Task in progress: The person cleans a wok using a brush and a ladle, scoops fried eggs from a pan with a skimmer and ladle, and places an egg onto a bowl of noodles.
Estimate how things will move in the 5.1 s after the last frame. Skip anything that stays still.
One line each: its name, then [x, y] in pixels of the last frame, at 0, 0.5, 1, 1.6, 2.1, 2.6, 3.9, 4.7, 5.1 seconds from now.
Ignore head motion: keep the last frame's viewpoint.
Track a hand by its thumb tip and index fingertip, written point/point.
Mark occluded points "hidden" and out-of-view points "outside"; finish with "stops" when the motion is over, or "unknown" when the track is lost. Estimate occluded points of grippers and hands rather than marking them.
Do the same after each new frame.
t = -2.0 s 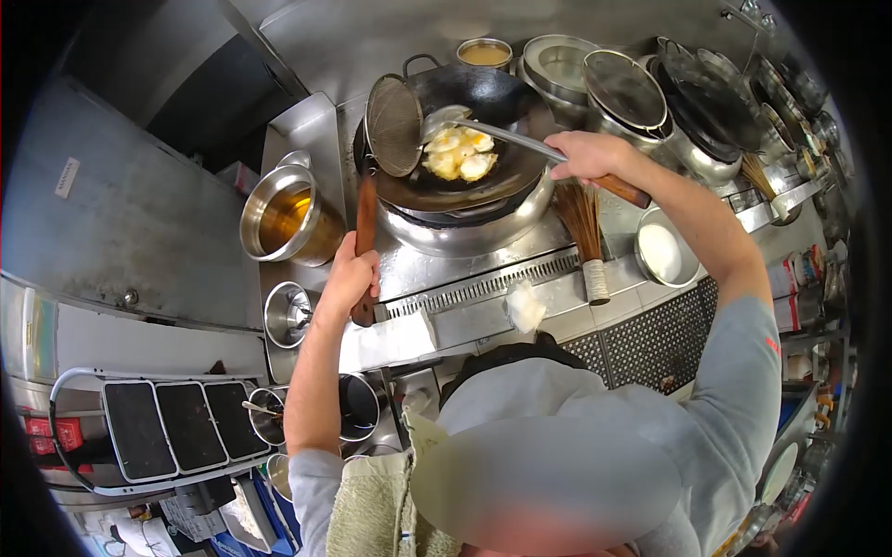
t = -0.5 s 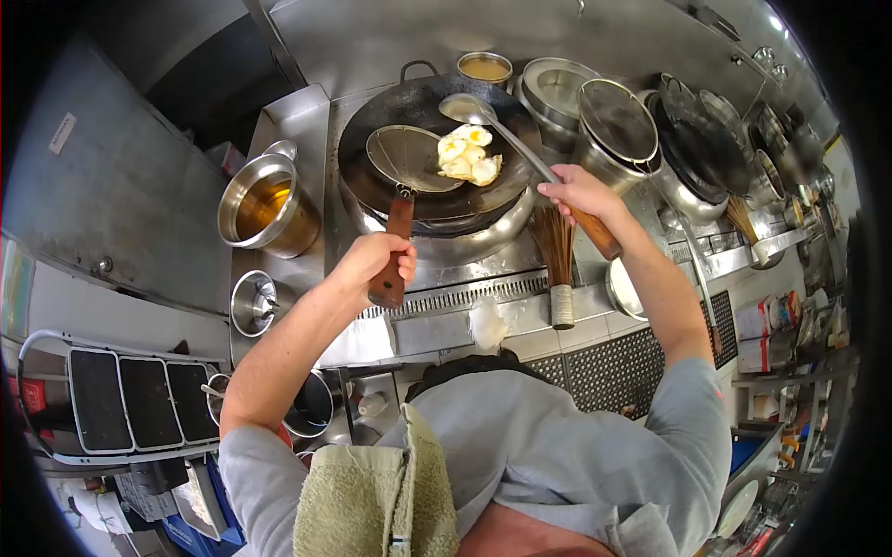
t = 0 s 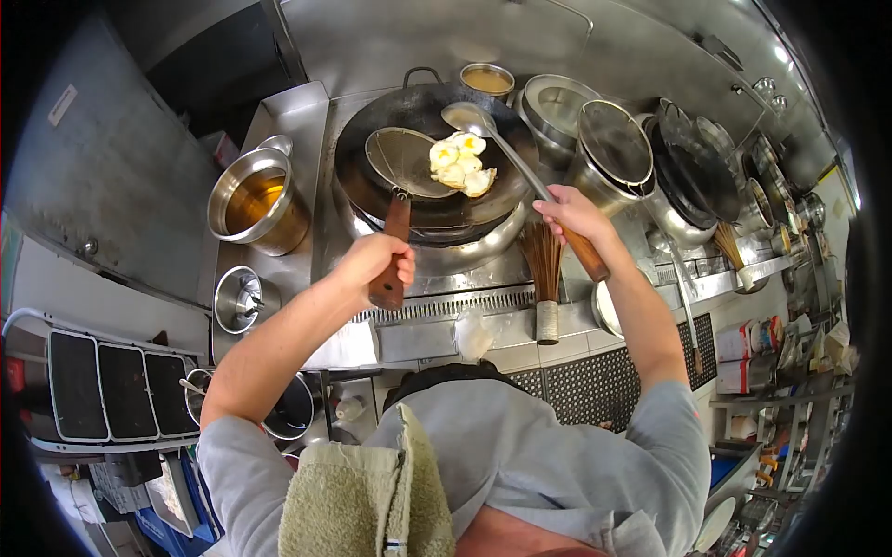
wire skimmer with wooden handle: [403, 189] [383, 185] [409, 191] [413, 191] [402, 194] [389, 196] [394, 191] [397, 190] [378, 186]
steel ladle with wooden handle: [519, 163] [518, 162] [517, 171] [516, 161] [508, 162] [516, 158] [470, 189] [473, 200] [510, 169]
fried egg: [443, 153] [422, 150] [444, 155] [441, 158] [430, 159] [421, 162] hidden hidden [412, 150]
fried egg: [468, 143] [468, 143] [468, 143] [454, 142] [451, 150] [451, 143] [391, 168] [403, 166] [436, 124]
fried egg: [452, 173] [431, 170] [458, 173] [465, 166] [452, 173] [442, 176] [427, 179] stops
left hand: [408, 247]/[409, 255] [390, 245]/[389, 250] [412, 256]/[413, 261] [417, 242]/[419, 249] [412, 251]/[412, 253] [392, 260]/[391, 257] [398, 255]/[401, 257] [396, 257]/[397, 255] [372, 255]/[371, 253]
right hand: [535, 205]/[542, 208] [532, 200]/[539, 206] [530, 213]/[535, 217] [538, 182]/[530, 191] [521, 186]/[526, 192] [550, 169]/[526, 178] [511, 208]/[483, 215] [505, 228]/[484, 231] [544, 192]/[514, 194]

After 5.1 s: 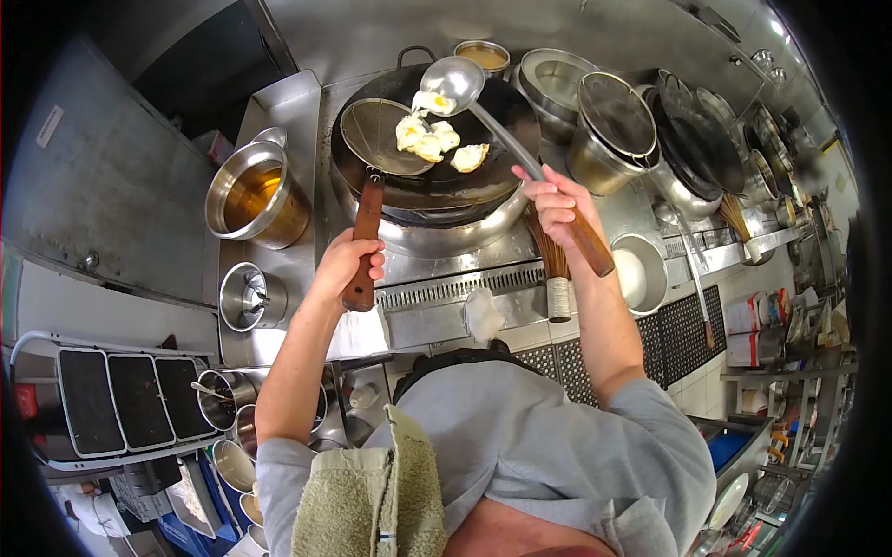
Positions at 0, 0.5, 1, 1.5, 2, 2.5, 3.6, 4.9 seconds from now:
wire skimmer with wooden handle: [376, 170] [374, 171] [370, 169] [363, 171] [358, 168] [357, 167] [364, 154] [396, 150]
steel ladle with wooden handle: [513, 145] [516, 143] [513, 149] [518, 154] [520, 150] [512, 170] [521, 154] [503, 118]
fried egg: [410, 131] [414, 133] [410, 129] [413, 138] [408, 138] [402, 140] [424, 135] [451, 107]
fried egg: [433, 102] [444, 105] [444, 116] [464, 132] [457, 144] stops
left hand: [376, 242]/[374, 240] [370, 246]/[372, 240] [375, 251]/[371, 244] [353, 249]/[352, 244] [346, 240]/[345, 237] [349, 240]/[347, 236] [360, 225]/[356, 220] [376, 221]/[382, 222]
right hand: [550, 167]/[519, 170] [553, 164]/[522, 166] [552, 168]/[524, 171] [545, 182]/[542, 189] [547, 200]/[542, 179] [548, 219]/[539, 187] [539, 197]/[545, 193] [515, 155]/[523, 157]

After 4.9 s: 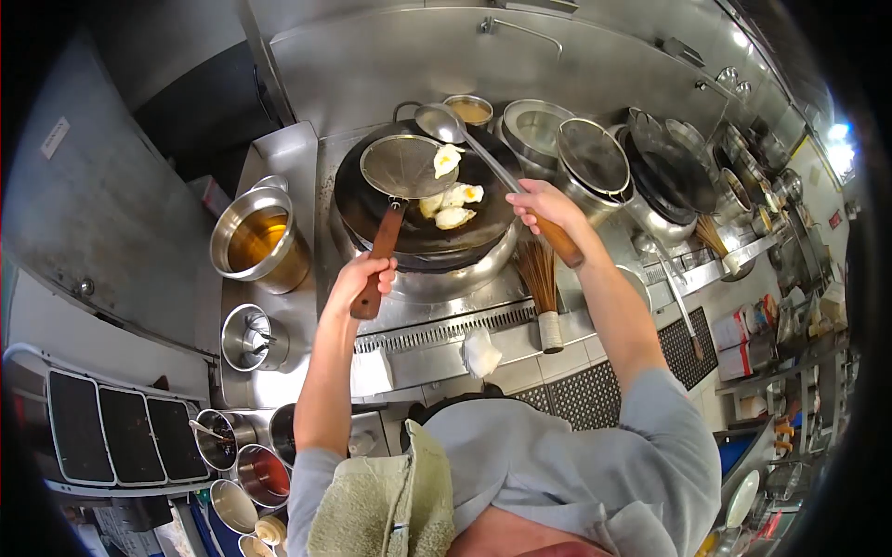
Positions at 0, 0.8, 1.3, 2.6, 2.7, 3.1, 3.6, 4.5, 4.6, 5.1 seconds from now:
wire skimmer with wooden handle: [400, 198] [367, 272] [356, 369] [353, 374] [353, 374] [353, 374] [353, 374] [358, 354] [358, 349] [367, 357]
steel ladle with wooden handle: [496, 167] [530, 194] [514, 218] [276, 261] stops
white square bowl of noodles: hidden hidden hidden outside outside outside [452, 556] [468, 364] [464, 359] [452, 348]
fried egg: [446, 159] [378, 211] [360, 313] [358, 327] [358, 327] [358, 327] [358, 327] [361, 308] [360, 306] [373, 309]
left hand: [387, 262]/[391, 263] [414, 402]/[403, 377] [408, 467]/[392, 447] outside outside outside outside [380, 413]/[384, 417] [377, 411]/[380, 417] [396, 435]/[398, 437]
right hand: [508, 199]/[514, 201] [553, 240]/[543, 225] [529, 271]/[523, 245] [300, 234]/[299, 224] [322, 252]/[317, 232] [421, 505]/[395, 496] [476, 537]/[455, 529] [508, 373]/[489, 359] [499, 369]/[485, 359] [485, 358]/[472, 347]

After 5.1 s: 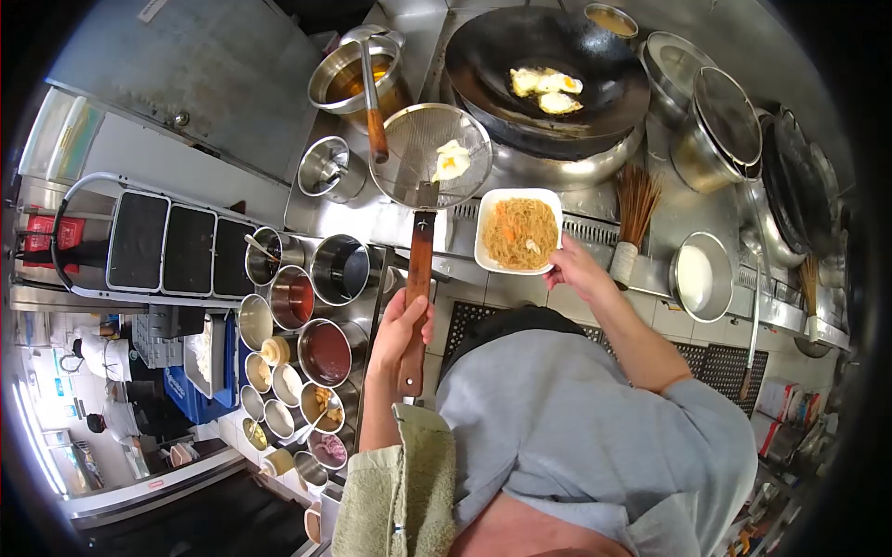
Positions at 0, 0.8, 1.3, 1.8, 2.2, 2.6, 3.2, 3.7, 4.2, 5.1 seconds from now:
wire skimmer with wooden handle: [425, 206] [447, 265] [447, 272] [445, 265] [372, 301] [404, 421] [386, 165] [422, 215] [420, 189] [420, 189]
white square bowl of noodles: [519, 231] [491, 227] [488, 227] [493, 221] [503, 222] [545, 239] [602, 274] [592, 259] [492, 344] [396, 481]
fried egg: [450, 162] [480, 201] [498, 209] [521, 213] [513, 214] [570, 212] [610, 266] [609, 249] [520, 286] hidden
left hand: [424, 296]/[426, 300] [453, 398]/[448, 394] [464, 403]/[459, 399] [460, 405]/[452, 403] [430, 426]/[424, 427] [466, 479]/[464, 472] [429, 308]/[430, 309] [424, 296]/[427, 304] [454, 390]/[463, 371] [413, 496]/[407, 489]
right hand: [547, 256]/[540, 240] [520, 246]/[512, 236] [518, 246]/[509, 236] [524, 243]/[514, 233] [537, 248]/[526, 232] [586, 265]/[571, 250] [635, 307]/[621, 284] [632, 293]/[614, 262] [536, 342]/[516, 324] [530, 346]/[520, 323]

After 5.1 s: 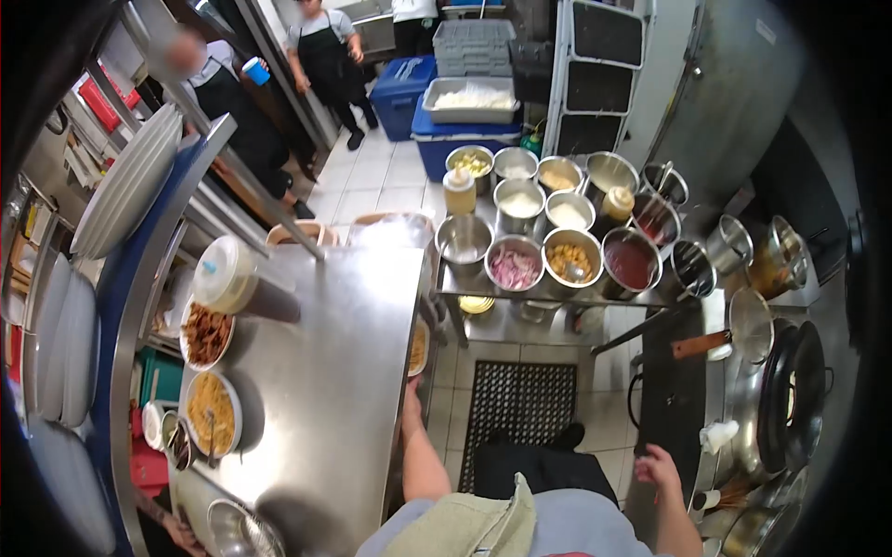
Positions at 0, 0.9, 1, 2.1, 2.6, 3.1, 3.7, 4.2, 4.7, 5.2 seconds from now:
wire skimmer with wooden handle: [733, 336] [733, 336] [733, 336] [808, 312] [806, 342] [806, 349] [810, 347] [808, 354] [799, 372] [802, 382]
steel ladle with wooden handle: [786, 270] [786, 270] [791, 266] [803, 430] [802, 451] [806, 449] [803, 449] [807, 457] hidden [807, 464]
fried egg: [788, 388] [788, 388] [788, 388] [788, 388] [788, 388] [788, 395] [790, 393] [787, 400] [782, 421] [787, 423]
left hand: [398, 369]/[402, 359] [586, 353]/[581, 353] [661, 329]/[655, 337] [784, 339]/[785, 334] [795, 343]/[797, 338] [808, 342]/[808, 339] [812, 340]/[812, 337] [815, 329]/[814, 328] [814, 330]/[811, 332] [813, 356]/[811, 356]
right hand: [641, 461]/[647, 446] [784, 294]/[771, 297] [785, 260]/[773, 263] [800, 451]/[800, 448] [798, 476]/[800, 469] [801, 464]/[800, 468] [798, 465]/[797, 468] unknown

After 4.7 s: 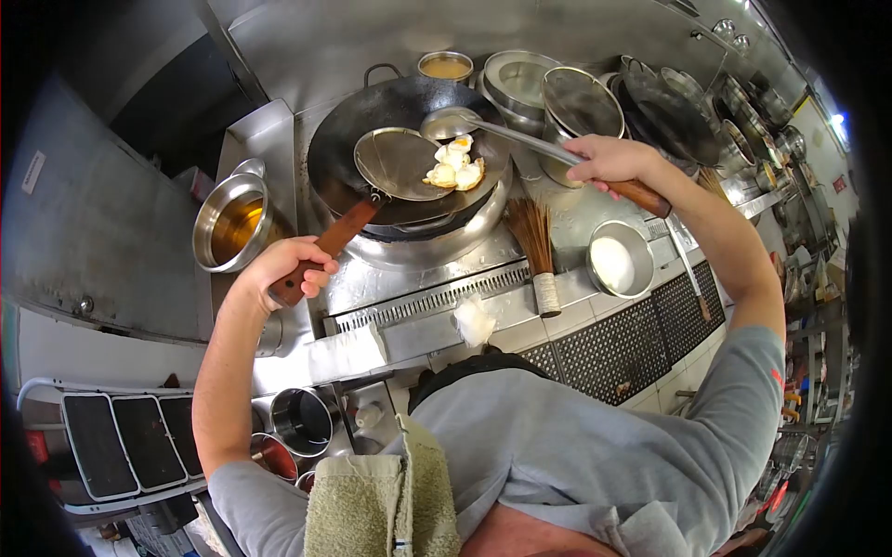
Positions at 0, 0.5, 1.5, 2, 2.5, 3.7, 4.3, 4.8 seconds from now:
wire skimmer with wooden handle: [381, 194] [394, 196] [406, 192] [373, 194] [347, 201] [361, 200] [357, 199] [353, 199]
steel ladle with wooden handle: [534, 143] [518, 139] [506, 174] [503, 158] [509, 161] [442, 176] [497, 141] [498, 168]
fried egg: [457, 148] [444, 141] [436, 139] [406, 139] [389, 150] [428, 144] [428, 144] [421, 169]
fried egg: [442, 175] [444, 168] [449, 165] [414, 166] [388, 175] [410, 175] [400, 174] [392, 173]
fried egg: [470, 174] [470, 174] [467, 144] [444, 155] [423, 174] [375, 168] [378, 163] [370, 162]
left hand: [324, 256]/[327, 250] [366, 258]/[368, 266] [386, 250]/[390, 258] [370, 265]/[365, 259] [344, 281]/[338, 273] [336, 272]/[334, 266] [329, 263]/[326, 257] [351, 273]/[347, 267]
right hand: [571, 177]/[577, 175] [545, 177]/[552, 176] [523, 222]/[522, 203] [525, 201]/[531, 201] [547, 179]/[546, 185] [477, 193]/[471, 203] [525, 166]/[530, 167] [524, 179]/[523, 191]

